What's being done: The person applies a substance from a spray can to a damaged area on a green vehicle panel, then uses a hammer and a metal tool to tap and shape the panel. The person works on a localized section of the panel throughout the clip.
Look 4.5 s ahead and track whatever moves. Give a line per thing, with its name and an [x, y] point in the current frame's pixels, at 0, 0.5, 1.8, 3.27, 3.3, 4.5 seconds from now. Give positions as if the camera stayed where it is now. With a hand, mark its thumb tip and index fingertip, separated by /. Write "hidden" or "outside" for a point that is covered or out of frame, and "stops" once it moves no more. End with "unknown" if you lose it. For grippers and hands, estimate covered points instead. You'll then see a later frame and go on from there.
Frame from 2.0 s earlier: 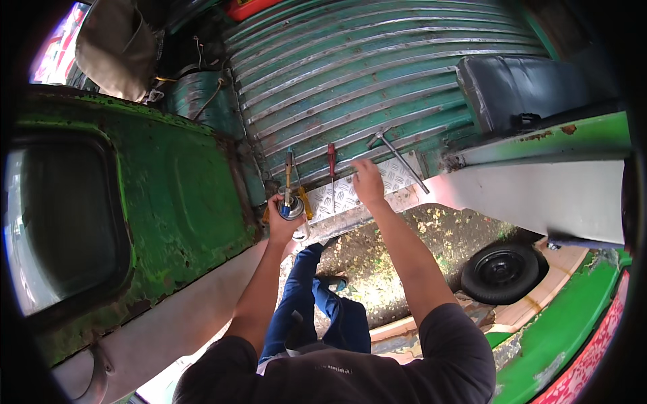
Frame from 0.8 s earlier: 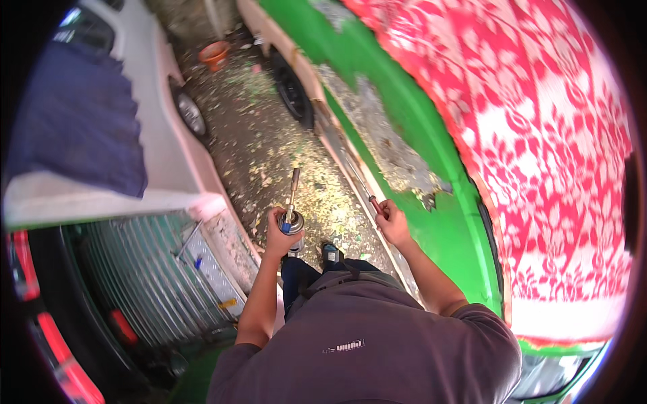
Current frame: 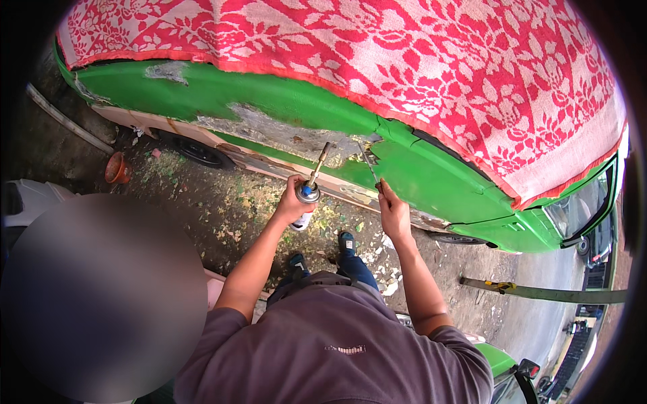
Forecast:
gas canister with torch nozzle: [307, 194] [303, 195] [310, 195] [303, 212] stops
red-handled screwdriver: [373, 173] [385, 173] [376, 170] [368, 185] [363, 182] [357, 180]
left hand: [315, 204]/[303, 179] [313, 206]/[301, 179] [318, 210]/[310, 181] [310, 223]/[300, 199] [310, 223]/[300, 199] [307, 219]/[299, 195]
right hand: [385, 195]/[385, 179] [392, 196]/[392, 180] [388, 191]/[386, 177] [377, 197]/[374, 185] [375, 195]/[371, 184] [367, 195]/[364, 184]

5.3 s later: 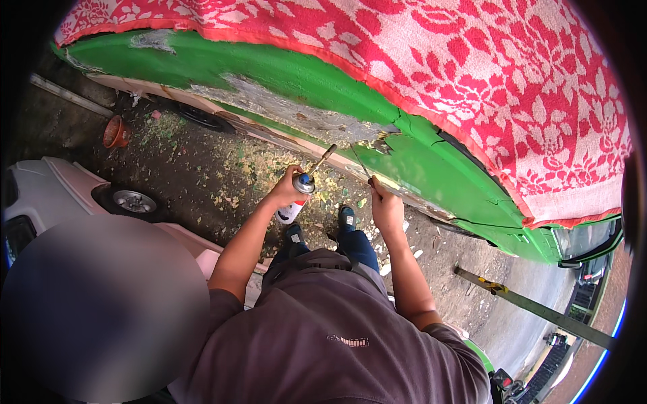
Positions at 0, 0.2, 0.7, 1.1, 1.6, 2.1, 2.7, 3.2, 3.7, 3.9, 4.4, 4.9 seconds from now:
red-handled screwdriver: [367, 174] [365, 173] [365, 173] [360, 171] [354, 169] [364, 174] [371, 177] [368, 174] [368, 178] [369, 177] [369, 177] [359, 173]
right hand: [376, 190]/[374, 177] [373, 190]/[373, 177] [372, 189]/[372, 177] [369, 188]/[368, 176] [362, 185]/[361, 174] [371, 193]/[372, 180] [377, 193]/[376, 180] [374, 186]/[373, 174] [375, 192]/[373, 180] [376, 191]/[374, 179] [374, 191]/[375, 178] [368, 187]/[368, 176]

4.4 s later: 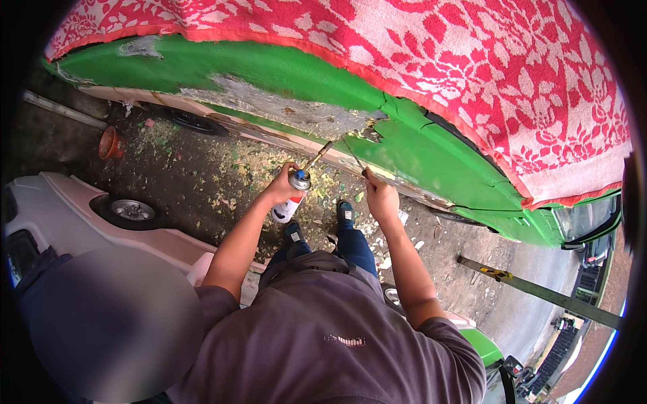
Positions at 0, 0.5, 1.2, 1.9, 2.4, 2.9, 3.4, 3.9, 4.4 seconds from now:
red-handled screwdriver: [361, 168] [351, 165] [362, 169] [363, 172] [355, 167] [358, 170] [355, 163] [347, 164] [350, 168]
right hand: [368, 182]/[367, 169] [361, 179]/[360, 167] [371, 184]/[369, 171] [370, 187]/[370, 174] [364, 178]/[362, 167] [366, 183]/[366, 171] [365, 173]/[363, 165] [355, 175]/[355, 167] [359, 183]/[358, 172]

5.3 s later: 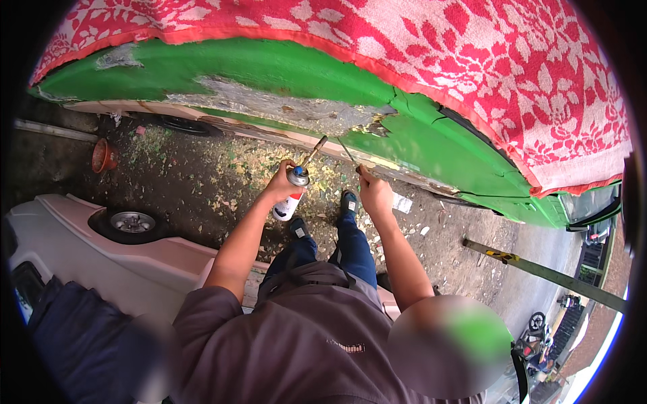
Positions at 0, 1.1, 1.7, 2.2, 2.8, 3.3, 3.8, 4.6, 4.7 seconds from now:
gas canister with torch nozzle: [297, 179] [289, 184] [297, 182] [294, 180] [283, 186] [283, 185] [281, 181] [272, 185] [274, 186]
red-handled screwdriver: [355, 164] [352, 164] [357, 169] [358, 165] [354, 170] [363, 164] [359, 160] [340, 155] [341, 157]
left hand: [304, 190]/[294, 166] [295, 195]/[285, 170] [303, 192]/[294, 167] [302, 192]/[292, 167] [292, 197]/[279, 172] [290, 197]/[279, 172] [290, 193]/[276, 168] [280, 196]/[268, 172] [281, 197]/[270, 173]
right hand: [363, 180]/[361, 169] [358, 177]/[358, 164] [365, 183]/[365, 171] [365, 177]/[364, 165] [359, 185]/[360, 173] [367, 175]/[364, 163] [364, 173]/[362, 163] [350, 166]/[348, 157] [350, 167]/[348, 157]

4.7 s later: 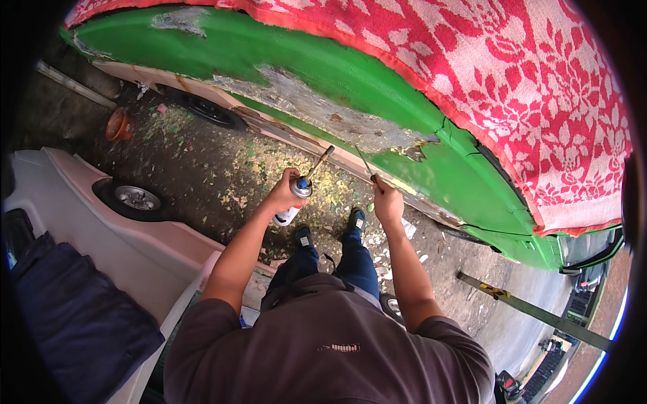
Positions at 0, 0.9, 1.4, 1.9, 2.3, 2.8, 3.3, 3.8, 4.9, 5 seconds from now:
gas canister with torch nozzle: [300, 189] [300, 188] [307, 185] [312, 183] [302, 183] [290, 182] [287, 179] [289, 175] [280, 180] [284, 176]
red-handled screwdriver: [371, 173] [361, 170] [360, 168] [364, 172] [365, 170] [359, 170] [351, 161] [344, 156] stops
left hand: [305, 201]/[298, 176] [306, 200]/[296, 174] [312, 198]/[302, 172] [315, 195]/[308, 170] [309, 193]/[297, 169] [298, 192]/[285, 168] [297, 190]/[282, 168] [298, 185]/[284, 163] [289, 191]/[272, 169] [292, 185]/[275, 164]
right hand: [378, 184]/[377, 174] [367, 182]/[369, 173] [368, 181]/[368, 171] [370, 183]/[371, 175] [369, 180]/[369, 171] [362, 177]/[363, 169] [358, 173]/[359, 163] [352, 166]/[352, 156] stops

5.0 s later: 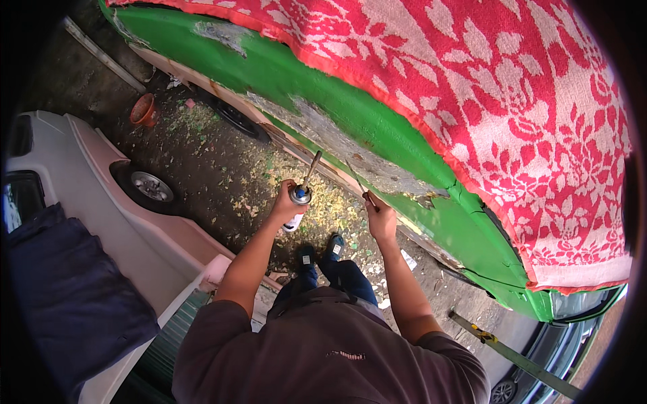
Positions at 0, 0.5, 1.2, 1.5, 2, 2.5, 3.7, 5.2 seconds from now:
gas canister with torch nozzle: [300, 197] [307, 196] [283, 184] [263, 170] [263, 171] [257, 168] [261, 175] [261, 165]
red-handled screwdriver: [363, 190] [364, 187] [354, 189] [352, 184] [327, 163] [302, 159] [329, 168] [320, 158]
left hand: [307, 206]/[294, 184] [315, 206]/[302, 184] [290, 193]/[279, 170] [272, 181]/[260, 160] [271, 182]/[261, 159] [263, 178]/[247, 156] [269, 186]/[254, 163] [265, 176]/[262, 151]
right hand: [366, 202]/[369, 191] [369, 200]/[372, 190] [356, 202]/[362, 193] [354, 200]/[359, 189] [328, 179]/[338, 172] [289, 180]/[303, 189] [331, 186]/[334, 182] [326, 176]/[329, 159]

